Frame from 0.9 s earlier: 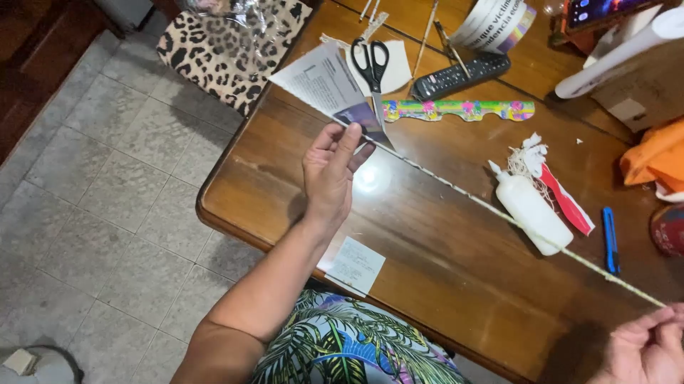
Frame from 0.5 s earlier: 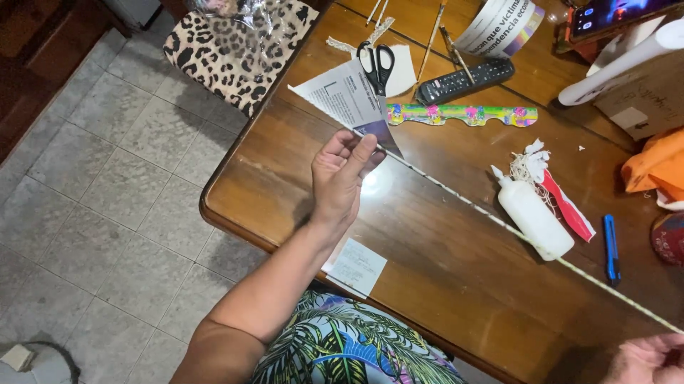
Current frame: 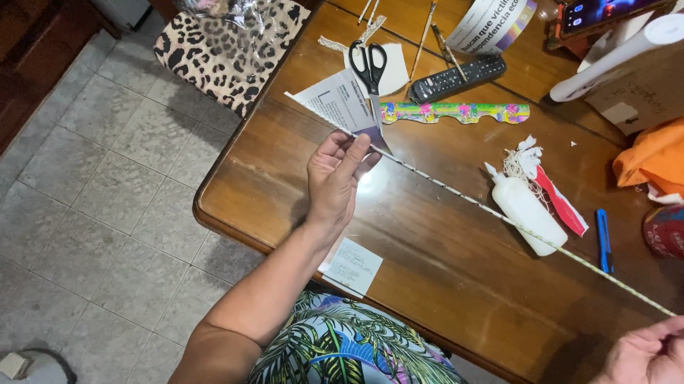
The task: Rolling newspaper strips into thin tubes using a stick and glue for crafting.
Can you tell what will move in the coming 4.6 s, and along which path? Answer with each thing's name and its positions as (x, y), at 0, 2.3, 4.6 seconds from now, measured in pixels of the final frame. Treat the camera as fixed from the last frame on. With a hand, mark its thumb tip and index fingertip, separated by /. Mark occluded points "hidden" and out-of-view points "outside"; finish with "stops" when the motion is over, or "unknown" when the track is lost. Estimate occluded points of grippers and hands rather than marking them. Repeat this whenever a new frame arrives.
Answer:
rolled newspaper tube: (479, 205) (437, 220) (484, 277)
white glue bottle: (529, 214) (529, 214) (481, 301)
left hand: (363, 141)/(356, 138) (371, 174)/(364, 169) (412, 220)/(409, 217)
right hand: (681, 330)/outside (566, 271)/(588, 250) (623, 327)/(596, 310)

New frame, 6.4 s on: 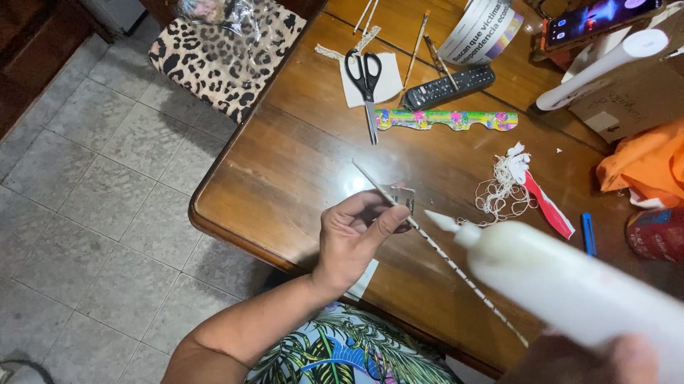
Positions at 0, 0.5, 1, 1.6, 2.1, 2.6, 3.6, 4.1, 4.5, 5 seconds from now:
rolled newspaper tube: (442, 254) (431, 262) (432, 262) (436, 269) (435, 270) (438, 272) (404, 255) (411, 234) (433, 253) (447, 261)
white glue bottle: (566, 288) (532, 249) (527, 248) (519, 248) (519, 231) (529, 241) (528, 267) (539, 283) stops
left hand: (406, 215)/(405, 208) (407, 225)/(411, 215) (409, 221)/(415, 212) (415, 225)/(418, 220) (417, 227)/(425, 209) (422, 226)/(426, 204) (367, 197)/(371, 190) (354, 172)/(353, 167) (350, 172)/(348, 168) (352, 175)/(356, 168)
right hand: (642, 329)/(658, 289) (578, 263)/(570, 235) (570, 260)/(568, 232) (562, 260)/(560, 232) (560, 245)/(552, 219) (569, 263)/(560, 229) (559, 278)/(554, 278) (507, 315)/(523, 286) (474, 293)/(482, 292) (493, 303)/(490, 290)

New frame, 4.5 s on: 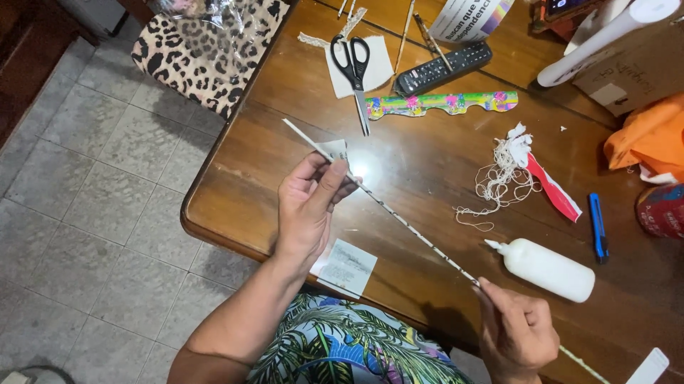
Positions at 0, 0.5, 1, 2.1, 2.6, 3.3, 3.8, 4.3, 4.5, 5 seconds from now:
rolled newspaper tube: (433, 247) (448, 255) (456, 260) (460, 257) (466, 264) (454, 265) (440, 250) (423, 262) (438, 243) (401, 190)
left hand: (340, 169)/(337, 164) (342, 172)/(346, 163) (347, 175)/(348, 166) (356, 179)/(361, 172) (355, 179)/(361, 173) (346, 179)/(347, 176) (311, 159)/(312, 154) (294, 170)/(301, 162) (302, 189)/(333, 138) (408, 236)/(427, 221)
right hand: (479, 284)/(488, 283) (500, 295)/(496, 281) (503, 292)/(504, 288) (508, 301)/(514, 286) (514, 300)/(512, 292) (504, 306)/(494, 295) (502, 302)/(509, 291) (505, 317)/(487, 307) (496, 309)/(479, 302) (455, 285)/(445, 282)

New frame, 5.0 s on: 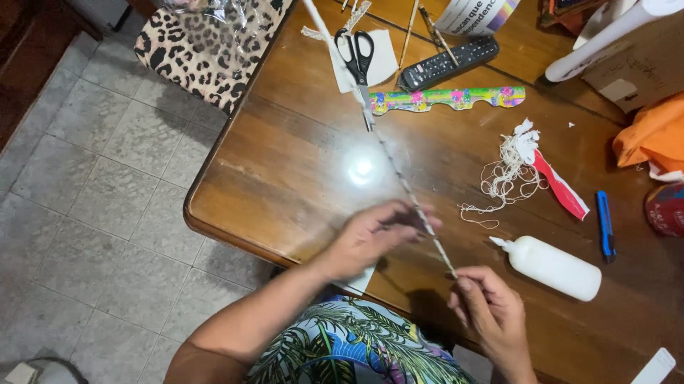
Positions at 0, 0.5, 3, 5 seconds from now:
rolled newspaper tube: (406, 187) (375, 150) hidden outside
pair of thin newspaper tubes: (351, 6) hidden hidden outside
thin wooden skewer: hidden hidden (462, 212) (492, 184)
left hand: (413, 233)/(432, 218) (408, 225)/(420, 205) outside unknown
right hand: (460, 283)/(450, 279) (440, 275)/(429, 269) (470, 270)/(487, 265) (409, 153)/(405, 140)

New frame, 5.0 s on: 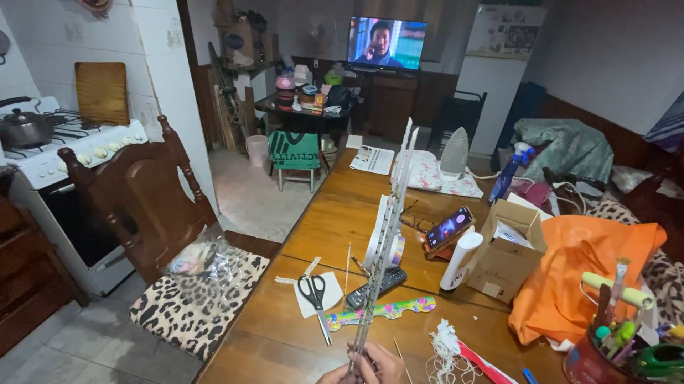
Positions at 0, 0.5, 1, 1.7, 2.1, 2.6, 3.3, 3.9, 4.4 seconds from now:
rolled newspaper tube: (383, 251) (394, 259) (398, 260) (308, 249) (318, 236) (325, 236) (325, 236) hidden hidden
pair of thin newspaper tubes: (379, 243) (387, 252) (392, 251) (307, 248) (318, 235) (322, 235) (322, 235) hidden hidden
newspaper strip with headline: (385, 235) (385, 235) (385, 235) (385, 235) (385, 235) (394, 237) outside outside outside
right hand: (352, 354)/(348, 345) (360, 352)/(356, 350) (356, 344)/(348, 342) outside outside outside (392, 360)/(387, 353) outside outside

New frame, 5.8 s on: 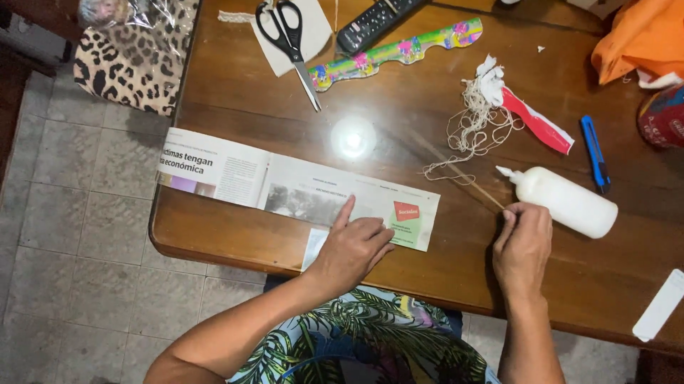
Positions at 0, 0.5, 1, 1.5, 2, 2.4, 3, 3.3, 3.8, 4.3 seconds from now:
thin wooden skewer: (470, 182) (389, 207) (380, 217) (405, 232) (388, 229) (389, 227) (388, 227) (393, 226) (385, 227) (386, 227)
left hand: (393, 243)/(391, 235) (385, 246)/(391, 238) (384, 241)/(392, 234) (389, 237)/(394, 232) (389, 230)/(392, 230) (387, 225)/(390, 236) (389, 222)/(393, 234) (397, 229)/(388, 229) (387, 238)/(388, 221) (375, 230)/(388, 231)
right hand: (512, 211)/(511, 214) (463, 225)/(452, 220) (455, 232)/(445, 230) (419, 235)/(430, 230) (416, 234)/(439, 236) (424, 235)/(439, 240) (427, 241)/(440, 235) (425, 245)/(441, 229) (425, 231)/(432, 239) (425, 230)/(432, 240)

